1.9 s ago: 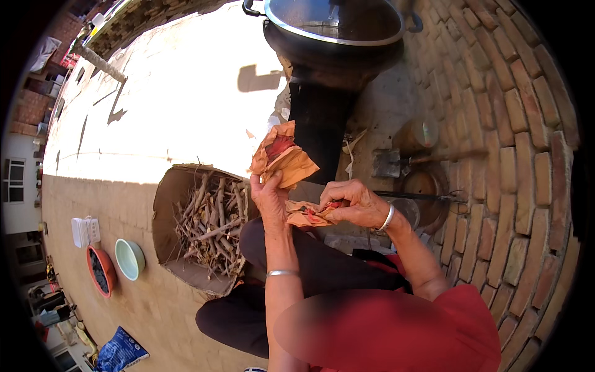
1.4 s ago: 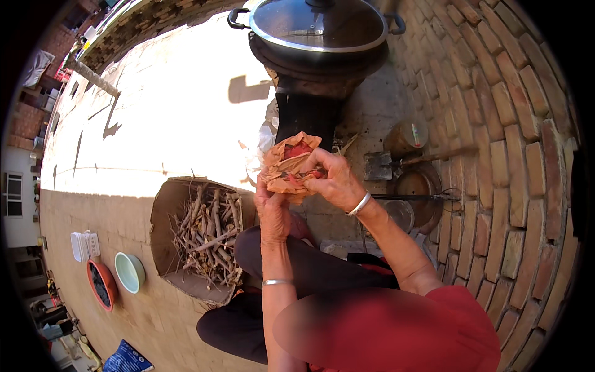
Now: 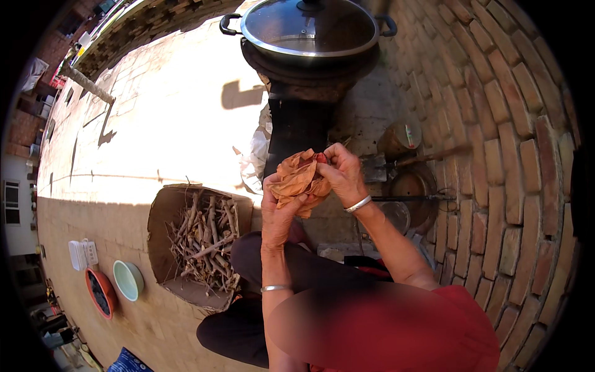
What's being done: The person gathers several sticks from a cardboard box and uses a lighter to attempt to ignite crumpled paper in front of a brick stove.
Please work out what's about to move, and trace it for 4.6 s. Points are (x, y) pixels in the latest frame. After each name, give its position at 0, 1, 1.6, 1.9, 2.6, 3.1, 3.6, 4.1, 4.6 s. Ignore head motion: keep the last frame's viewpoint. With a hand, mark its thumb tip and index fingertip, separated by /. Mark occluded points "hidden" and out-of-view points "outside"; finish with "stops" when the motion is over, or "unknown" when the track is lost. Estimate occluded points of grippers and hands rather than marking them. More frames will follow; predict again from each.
crumpled orange-brown paper: (299, 180) (296, 178) (289, 184) (283, 177) (284, 170) (277, 180) (278, 166) (275, 141) (276, 137)
green lighter: (409, 136) (409, 136) (409, 136) (409, 136) (391, 139) (355, 148) (333, 156) (312, 148) (301, 142)
left hand: (305, 196)/(286, 174) (305, 199)/(291, 172) (281, 186)/(276, 175) (274, 179)/(268, 170) (275, 172)/(269, 164) (269, 183)/(263, 174) (269, 170)/(262, 161) (270, 143)/(262, 136) (271, 139)/(263, 133)
right hand: (317, 163)/(322, 161) (311, 164)/(318, 162) (350, 159)/(348, 163) (405, 136)/(411, 132) (389, 144)/(390, 137) (359, 156)/(350, 145) (334, 163)/(327, 163) (310, 135)/(309, 158) (301, 131)/(297, 151)

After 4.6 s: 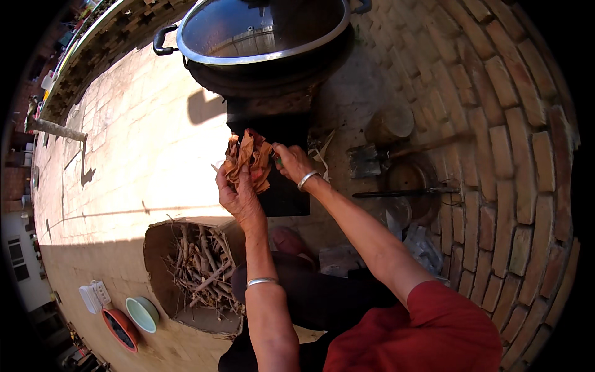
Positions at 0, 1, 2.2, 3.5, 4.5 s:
green lighter: (277, 159) (290, 161) (277, 151) stops
right hand: (276, 143)/(276, 164) (291, 147)/(288, 167) (278, 141)/(272, 152) (276, 141)/(272, 150) (280, 139)/(274, 154)

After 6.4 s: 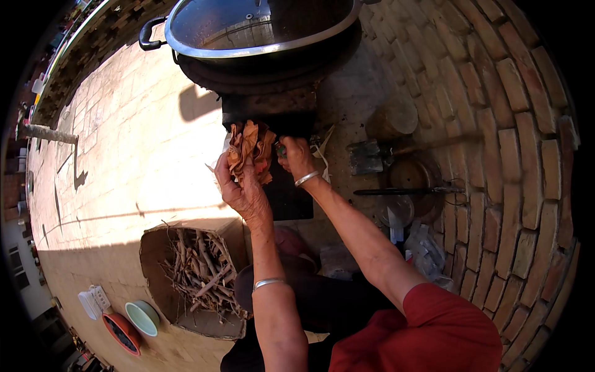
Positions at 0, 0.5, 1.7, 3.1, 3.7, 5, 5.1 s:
green lighter: (281, 150) (280, 148) (279, 150) (283, 153) (288, 151) (291, 144) (291, 144)
right hand: (275, 147)/(277, 150) (274, 150)/(276, 150) (283, 133)/(278, 151) (285, 138)/(280, 154) (280, 159)/(285, 150) (291, 149)/(283, 145) (292, 148)/(285, 146)

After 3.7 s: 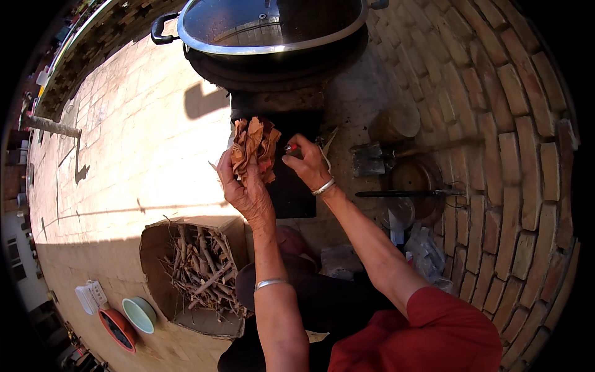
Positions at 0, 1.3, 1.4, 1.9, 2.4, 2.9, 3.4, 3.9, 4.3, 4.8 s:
crumpled orange-brown paper: hidden (254, 152) (254, 151) (254, 152) (254, 152) (255, 152) (258, 152) (257, 153) (252, 156) (245, 165)
green lighter: (293, 150) (296, 143) (295, 144) (297, 146) (298, 151) (300, 149) (300, 154) (299, 151) (339, 146) (403, 117)
right hand: (285, 157)/(290, 148) (297, 148)/(289, 143) (298, 147)/(290, 144) (300, 150)/(295, 128) (302, 149)/(296, 135) (304, 144)/(297, 148) (302, 134)/(294, 153) (299, 142)/(292, 145) (341, 147)/(337, 147) (402, 118)/(404, 116)

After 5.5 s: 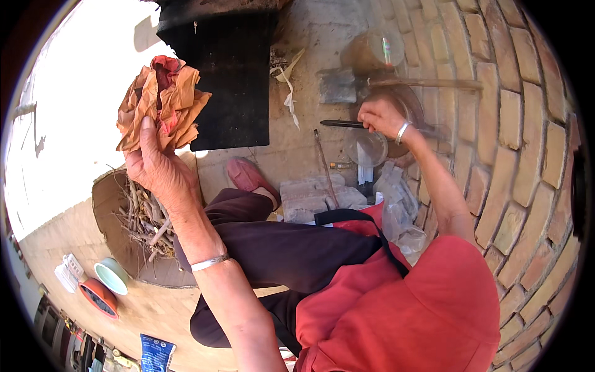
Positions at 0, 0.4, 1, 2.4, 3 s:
crumpled orange-brown paper: (163, 105) (159, 117) (163, 115) (199, 95) (193, 74)
yellow lighter: (340, 166) (340, 166) (335, 145) (220, 99) (211, 50)
left hand: (144, 121)/(140, 112) (140, 135)/(132, 124) (142, 134)/(137, 123) (190, 110)/(173, 96) (191, 86)/(173, 75)
right hand: (363, 118)/(364, 123) (350, 175)/(345, 172) (342, 161)/(336, 154) (260, 105)/(246, 96) (225, 46)/(236, 80)

